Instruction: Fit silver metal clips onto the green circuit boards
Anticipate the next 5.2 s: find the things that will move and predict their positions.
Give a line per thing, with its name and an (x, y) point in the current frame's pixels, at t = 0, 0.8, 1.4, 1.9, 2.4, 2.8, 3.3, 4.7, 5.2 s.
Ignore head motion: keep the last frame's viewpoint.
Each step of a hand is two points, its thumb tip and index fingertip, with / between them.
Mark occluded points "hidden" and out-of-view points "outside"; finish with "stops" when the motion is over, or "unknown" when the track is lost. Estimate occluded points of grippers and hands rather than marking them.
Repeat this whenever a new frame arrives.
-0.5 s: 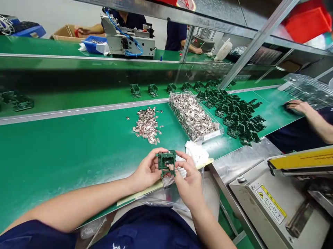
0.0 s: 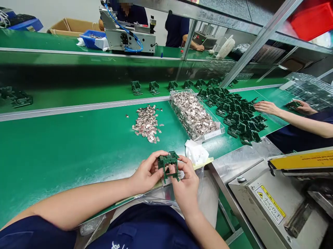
green circuit board: (168, 165) (167, 170) (188, 186) (199, 195) (184, 163) (187, 163) (194, 163) (193, 160) (193, 160)
ribbed silver metal strip block: (170, 176) (170, 176) (170, 176) (170, 176) (170, 176) (183, 175) (189, 176) (183, 176) (176, 174)
left hand: (166, 171)/(168, 155) (167, 171)/(167, 159) (190, 189)/(185, 173) (205, 204)/(195, 181) (188, 169)/(180, 155) (188, 168)/(184, 155) (195, 168)/(193, 155) (195, 164)/(189, 153) (196, 164)/(190, 153)
right hand: (171, 165)/(170, 168) (170, 170)/(174, 174) (194, 190)/(194, 194) (204, 200)/(204, 203) (200, 177)/(192, 183) (191, 167)/(185, 178) (193, 172)/(189, 184) (201, 177)/(189, 182) (190, 170)/(190, 185)

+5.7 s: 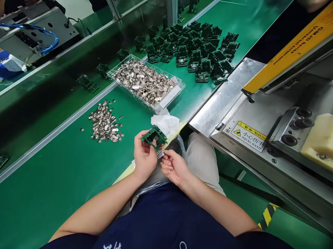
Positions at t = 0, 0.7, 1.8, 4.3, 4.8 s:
green circuit board: (155, 138) (154, 138) (161, 150) hidden hidden
green circuit board: outside outside outside hidden (114, 83)
ribbed silver metal strip block: (159, 154) (144, 156) stops
left hand: (157, 141)/(148, 133) (156, 142)/(148, 133) (157, 156)/(153, 143) (228, 144)/(228, 134) (105, 96)/(100, 78)
right hand: (163, 149)/(168, 158) (170, 151)/(168, 157) (162, 152)/(162, 152) unknown

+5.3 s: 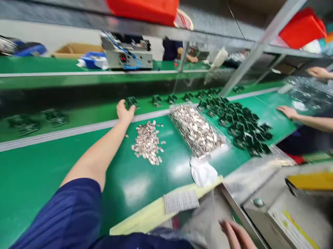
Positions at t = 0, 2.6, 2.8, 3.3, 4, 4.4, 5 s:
green circuit board: (131, 103) (142, 99) stops
green circuit board: (56, 118) hidden (108, 157) (130, 167) (164, 190) (169, 204) (170, 205)
small silver metal clip: hidden (158, 160) (159, 159) (163, 173) (174, 210) (174, 207) hidden
right hand: (218, 213)/(214, 212) (162, 159)/(159, 156) (163, 162)/(160, 164) (144, 226)/(143, 222) (177, 215)/(174, 217) (175, 207)/(173, 212) (175, 206)/(175, 210)

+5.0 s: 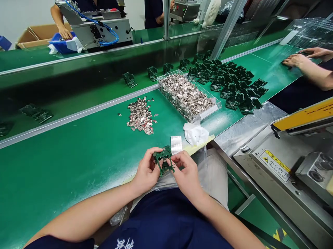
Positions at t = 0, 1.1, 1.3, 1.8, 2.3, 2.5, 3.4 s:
green circuit board: (164, 159) (181, 140) (184, 137) (187, 143) (187, 141) (186, 142) (192, 148)
ribbed silver metal strip block: (176, 145) (179, 159) (178, 165) (178, 169) (177, 163) stops
right hand: (170, 160)/(170, 163) (186, 164)/(180, 170) (179, 165)/(174, 171) (179, 170)/(176, 179) (182, 175)/(183, 183) (193, 167)/(190, 170) (199, 153)/(205, 147)

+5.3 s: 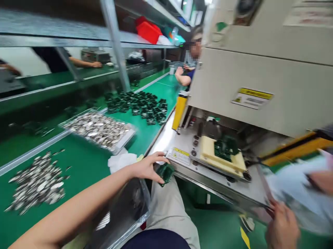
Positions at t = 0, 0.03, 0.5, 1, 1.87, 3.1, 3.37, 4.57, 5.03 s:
green circuit board: (164, 172) (165, 171) (27, 148) outside stops
green circuit board: hidden hidden hidden hidden hidden (38, 208) (37, 209) (65, 194) (63, 192)
ribbed silver metal strip block: (103, 221) (103, 221) (103, 221) (103, 221) (103, 221) (103, 221) (103, 221) (105, 212) (107, 211)
small silver metal clip: hidden hidden hidden hidden (74, 171) (85, 198) hidden hidden hidden
left hand: (164, 186)/(171, 166) (164, 186)/(172, 166) (31, 155)/(16, 147) outside unknown

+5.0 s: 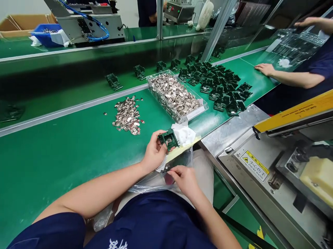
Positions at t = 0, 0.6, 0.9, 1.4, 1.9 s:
green circuit board: (168, 139) (172, 144) (174, 145) (175, 149) (296, 222)
left hand: (170, 142)/(166, 133) (168, 148)/(169, 137) (169, 149)/(170, 138) (172, 152)/(172, 141) (272, 195)/(283, 176)
right hand: (170, 170)/(169, 176) (173, 146)/(172, 150) (174, 145)/(173, 150) (179, 149)/(187, 140) (302, 231)/outside

